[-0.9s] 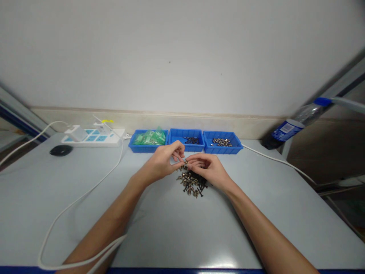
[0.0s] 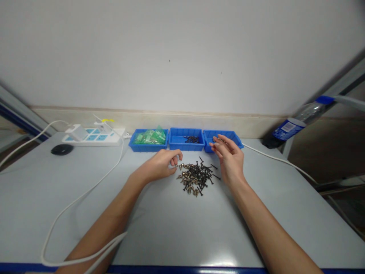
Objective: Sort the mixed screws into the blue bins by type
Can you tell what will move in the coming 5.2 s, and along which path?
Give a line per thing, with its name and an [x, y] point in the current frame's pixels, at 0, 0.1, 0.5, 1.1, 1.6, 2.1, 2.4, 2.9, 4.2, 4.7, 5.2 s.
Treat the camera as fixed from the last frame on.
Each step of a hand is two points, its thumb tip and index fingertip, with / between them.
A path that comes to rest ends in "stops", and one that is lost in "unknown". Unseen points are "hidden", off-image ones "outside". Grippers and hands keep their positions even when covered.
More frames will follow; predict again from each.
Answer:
small brass screw: hidden hidden hidden hidden hidden [180, 166] [181, 164] [187, 159] hidden hidden hidden
small brass screw: hidden hidden hidden hidden hidden hidden hidden hidden hidden [199, 154] [216, 139]
left hand: [173, 167]/[182, 162] [172, 167]/[181, 162] [177, 167]/[182, 163] [179, 163]/[182, 161] [184, 163]/[183, 159] [176, 166]/[181, 167] [178, 165]/[181, 164] [184, 158]/[185, 156] [187, 161]/[190, 162] [196, 159]/[199, 156] [189, 161]/[192, 162]
right hand: [215, 142]/[218, 136] [213, 144]/[216, 138] [206, 147]/[206, 144] [201, 151]/[199, 149] [187, 166]/[186, 162] [209, 144]/[212, 140] [202, 149]/[203, 146] [190, 163]/[189, 157] [207, 156]/[204, 154] [202, 155]/[204, 153] [219, 139]/[221, 138]

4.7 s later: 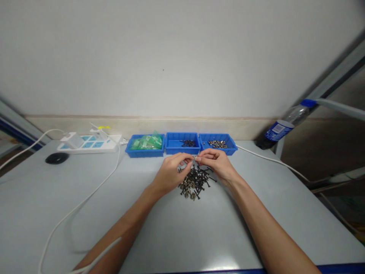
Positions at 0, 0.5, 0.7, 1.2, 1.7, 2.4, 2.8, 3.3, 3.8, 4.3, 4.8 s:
small brass screw: [194, 158] [210, 143] hidden hidden hidden hidden hidden hidden hidden hidden hidden
long black screw: hidden [198, 162] [198, 162] [192, 162] [186, 156] hidden hidden hidden hidden hidden hidden
long black screw: hidden hidden hidden hidden hidden hidden hidden [205, 169] [202, 163] [195, 161] [186, 148]
left hand: [191, 163]/[194, 160] [186, 165]/[188, 166] [187, 167]/[190, 166] [189, 165]/[192, 160] [189, 155]/[187, 152] [194, 163]/[195, 159] [195, 166]/[194, 164] [180, 147]/[178, 142] [187, 157]/[188, 154] [195, 163]/[194, 160] [186, 149]/[187, 147]
right hand: [197, 159]/[199, 157] [213, 143]/[215, 142] [202, 156]/[203, 155] [196, 165]/[196, 161] [200, 163]/[200, 160] [204, 169]/[201, 165] [200, 169]/[209, 163] [209, 172]/[208, 168] [205, 164]/[203, 160] [197, 167]/[198, 162] [198, 163]/[197, 157]

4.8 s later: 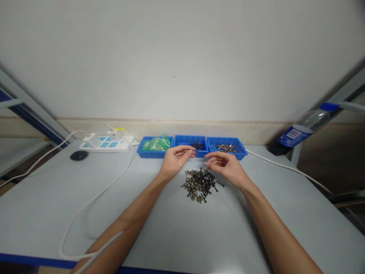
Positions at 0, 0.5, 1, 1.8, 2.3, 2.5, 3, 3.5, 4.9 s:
left hand: [194, 151]/[195, 150] [190, 160]/[194, 159] [193, 164]/[199, 163] [202, 169]/[201, 167] [187, 153]/[186, 146] [191, 158]/[193, 156] [196, 164]/[200, 162] [200, 167]/[201, 165] [195, 171]/[202, 167]
right hand: [205, 166]/[204, 160] [212, 174]/[206, 171] [213, 175]/[208, 172] [208, 171]/[206, 168] [212, 172]/[207, 170] [211, 171]/[207, 171] [209, 168]/[208, 164] [209, 166]/[209, 161] [207, 169]/[208, 164]

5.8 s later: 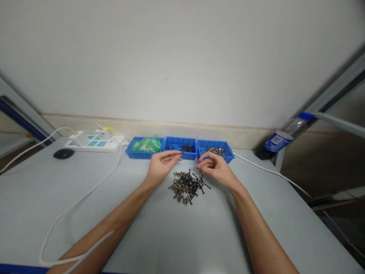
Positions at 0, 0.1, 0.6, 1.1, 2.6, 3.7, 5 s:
left hand: [182, 157]/[181, 153] [180, 153]/[178, 146] [183, 160]/[184, 160] [185, 166]/[188, 164] [186, 167]/[189, 164] [178, 154]/[178, 147] [184, 162]/[182, 157]
right hand: [199, 168]/[200, 162] [203, 171]/[203, 166] [206, 179]/[202, 175] [198, 173]/[196, 168] [197, 171]/[196, 166] [199, 176]/[194, 172] [195, 169]/[196, 165]

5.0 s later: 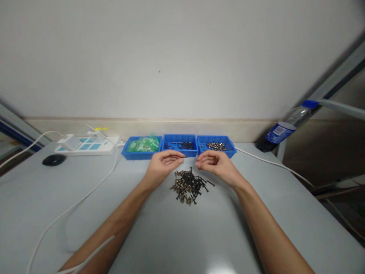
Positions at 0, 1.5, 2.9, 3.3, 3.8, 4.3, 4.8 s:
small brass screw: hidden hidden hidden hidden hidden [185, 162] [193, 154]
left hand: [185, 160]/[183, 155] [175, 163]/[178, 163] [182, 165]/[183, 167] [177, 171]/[179, 173] [171, 167]/[176, 169] [184, 164]/[180, 160] [181, 173]/[182, 167]
right hand: [197, 167]/[198, 163] [191, 159]/[192, 157] [189, 164]/[188, 161] [194, 159]/[194, 148] [195, 161]/[195, 155] [188, 167]/[188, 161] [196, 156]/[196, 153]

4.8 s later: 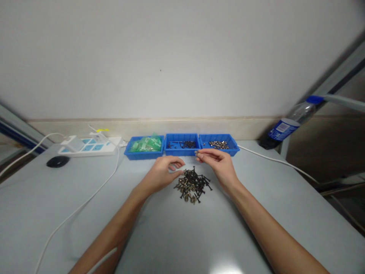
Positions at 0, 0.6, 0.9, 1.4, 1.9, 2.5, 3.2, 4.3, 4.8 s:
left hand: [185, 172]/[185, 167] [182, 169]/[182, 168] [184, 164]/[181, 161] [186, 166]/[185, 165] [182, 172]/[184, 173] [183, 166]/[185, 165] [189, 166]/[186, 156] [182, 165]/[184, 161] [188, 166]/[185, 159]
right hand: [199, 155]/[199, 152] [203, 154]/[201, 153] [192, 166]/[189, 161] [191, 168]/[189, 162] [209, 147]/[209, 141] [203, 154]/[201, 151] [192, 168]/[189, 164] [201, 154]/[199, 152] [191, 169]/[189, 164]

